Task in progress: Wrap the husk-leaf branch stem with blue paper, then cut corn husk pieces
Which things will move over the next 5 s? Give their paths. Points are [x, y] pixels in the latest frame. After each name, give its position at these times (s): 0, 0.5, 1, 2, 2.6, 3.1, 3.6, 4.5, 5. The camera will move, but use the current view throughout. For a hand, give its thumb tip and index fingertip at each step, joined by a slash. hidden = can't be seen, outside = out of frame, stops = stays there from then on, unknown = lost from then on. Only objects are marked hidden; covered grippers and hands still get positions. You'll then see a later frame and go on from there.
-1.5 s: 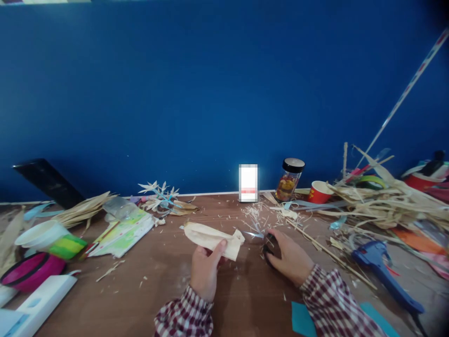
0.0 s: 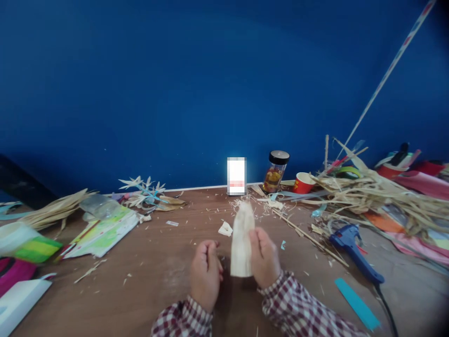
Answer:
pale corn husk piece: [243, 241] [225, 267] [232, 272] [238, 291] [236, 280] [231, 268] [222, 244] [234, 247] [241, 244]
left hand: [215, 242]/[219, 246] [216, 244]/[219, 256] [224, 248]/[224, 252] [227, 250]/[229, 244] [231, 250]/[230, 255] [219, 243]/[225, 249] [220, 243]/[223, 250] [228, 268]/[227, 275] [235, 266]/[233, 274]
right hand: [254, 231]/[251, 241] [232, 254]/[231, 259] [238, 245]/[237, 256] [234, 246]/[235, 257] [240, 239]/[238, 246] [236, 242]/[238, 256] [222, 257]/[224, 257] [244, 258]/[247, 267] [245, 269]/[245, 274]

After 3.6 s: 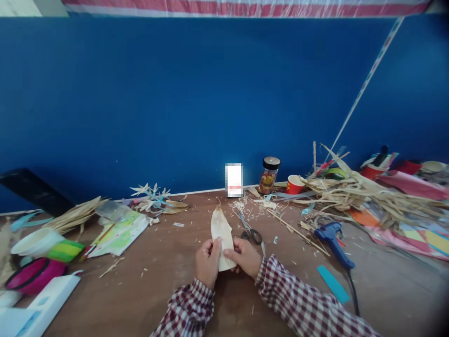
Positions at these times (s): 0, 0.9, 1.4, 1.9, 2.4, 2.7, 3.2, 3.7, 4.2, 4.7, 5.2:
pale corn husk piece: [222, 240] [232, 242] [238, 239] [234, 244] [235, 251] [236, 250] [234, 252] [232, 254] [229, 260] [251, 255] [234, 267]
left hand: [220, 239]/[223, 245] [228, 258]/[227, 265] [233, 257]/[232, 263] [230, 262]/[230, 270] [226, 262]/[226, 266] [228, 263]/[228, 267] [238, 275]/[236, 273] [232, 271]/[233, 287] [226, 263]/[228, 267] [197, 253]/[198, 258] [229, 260]/[231, 267]
right hand: [222, 250]/[224, 251] [240, 251]/[243, 257] [241, 258]/[242, 263] [247, 261]/[252, 268] [247, 267]/[249, 279] [242, 258]/[245, 267] [242, 264]/[246, 272] [243, 268]/[246, 278] [239, 273]/[241, 282] [248, 253]/[246, 256] [236, 260]/[234, 269]

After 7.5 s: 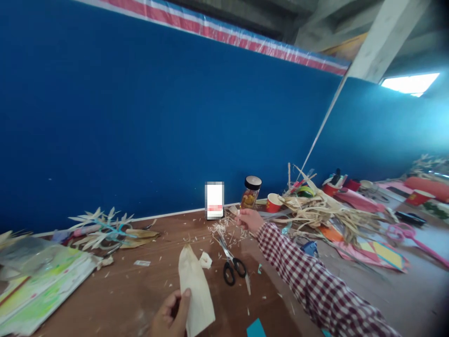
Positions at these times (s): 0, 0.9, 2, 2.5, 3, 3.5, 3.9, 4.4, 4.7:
pale corn husk piece: [196, 290] [190, 280] [181, 280] [183, 281] [185, 277] [184, 277] [184, 277] [183, 275] [181, 276]
left hand: [193, 291]/[193, 294] [186, 291]/[189, 283] [184, 289]/[185, 279] [187, 291]/[188, 282] [189, 292]/[191, 289] [187, 290]/[191, 289] [186, 290]/[191, 290] [183, 290]/[188, 286] [184, 288]/[186, 287]
right hand: [235, 213]/[234, 215] [198, 302]/[196, 299] [196, 315]/[199, 315] [196, 311]/[198, 317] [195, 309]/[199, 314] [193, 307]/[196, 318] [193, 308]/[195, 314] [185, 308]/[187, 317] [213, 288]/[214, 291]

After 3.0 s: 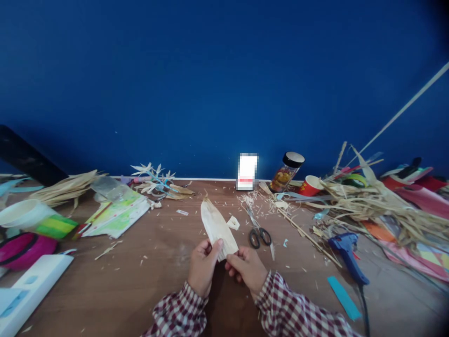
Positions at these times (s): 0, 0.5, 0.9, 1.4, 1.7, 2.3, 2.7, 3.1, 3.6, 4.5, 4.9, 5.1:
black-handled scissors: [257, 229] [257, 229] [257, 229] [257, 229] [257, 229] [258, 232] [267, 227] [263, 241] [255, 258] [250, 272] [244, 274] [244, 274]
pale corn husk piece: [217, 229] [217, 229] [217, 229] [216, 228] [215, 227] [220, 231] [221, 230] [223, 232] [215, 227] [222, 241] [225, 247] [225, 248]
left hand: [221, 241]/[222, 240] [220, 240]/[222, 240] [219, 239]/[222, 241] [218, 238]/[220, 237] [218, 237]/[219, 237] [221, 241]/[221, 239] [221, 242]/[222, 239] [224, 240]/[224, 241] [213, 235]/[213, 237] [217, 246]/[213, 250] [220, 252]/[214, 257] [220, 252]/[213, 258]
right hand: [226, 255]/[228, 259] [224, 253]/[226, 261] [224, 254]/[225, 259] [218, 252]/[218, 259] [242, 244]/[242, 246] [262, 239]/[261, 231] [271, 227]/[266, 214] [262, 255]/[253, 231] [256, 263]/[246, 247] [250, 290]/[240, 272] [247, 294]/[236, 279] [246, 293]/[236, 278]

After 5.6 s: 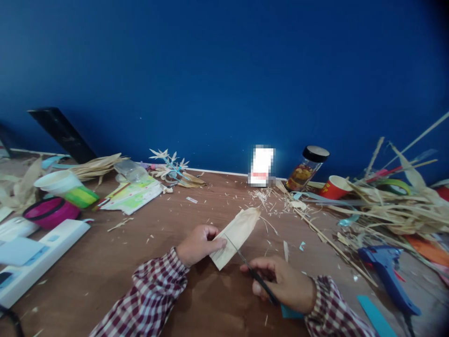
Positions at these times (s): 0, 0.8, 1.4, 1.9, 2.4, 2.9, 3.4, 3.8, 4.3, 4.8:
pale corn husk piece: [234, 238] [233, 237] [232, 237] [232, 236] [233, 236] [234, 238] [237, 241] [237, 242] [237, 242] [230, 248]
left hand: [228, 242]/[221, 248] [228, 241]/[220, 248] [228, 240]/[221, 248] [227, 240]/[221, 248] [227, 239]/[221, 247] [228, 242]/[222, 247] [233, 246]/[226, 253] stops
right hand: [250, 290]/[240, 273] [249, 282]/[241, 273] [249, 282]/[242, 274] [248, 281]/[242, 273] [247, 281]/[241, 271] [247, 283]/[240, 271] [247, 283]/[239, 270] [247, 284]/[239, 270] [246, 280]/[240, 272] [247, 279]/[241, 275]

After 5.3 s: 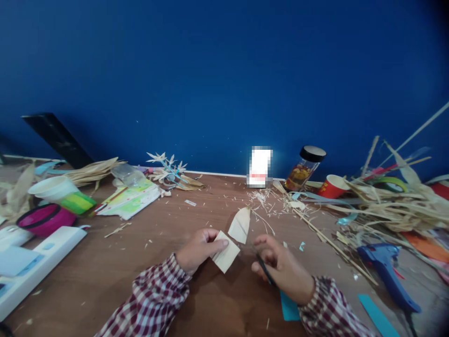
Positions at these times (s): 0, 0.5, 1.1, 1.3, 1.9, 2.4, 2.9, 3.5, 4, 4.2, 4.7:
black-handled scissors: [260, 261] [274, 231] [253, 262] [253, 263] [252, 261] [254, 259] [256, 257] [258, 249] [251, 252] stops
pale corn husk piece: [225, 253] [225, 244] [230, 257] [230, 257] [231, 258] [230, 255] [232, 257] [228, 245] [222, 241] [220, 237] [232, 229]
left hand: [232, 242]/[232, 247] [229, 234]/[229, 238] [235, 246]/[235, 249] [235, 246]/[236, 250] [235, 247]/[236, 252] [235, 246]/[237, 247] [236, 249]/[240, 248] [232, 243]/[234, 232] [229, 236]/[224, 224] [226, 229]/[223, 228] [238, 219]/[230, 214]
right hand: [252, 264]/[252, 249] [273, 240]/[271, 224] [254, 279]/[244, 265] [254, 280]/[244, 265] [252, 277]/[243, 263] [254, 275]/[247, 264] [257, 270]/[246, 260] [261, 255]/[249, 249] [254, 263]/[244, 252] [251, 262]/[242, 252] [254, 258]/[245, 249]

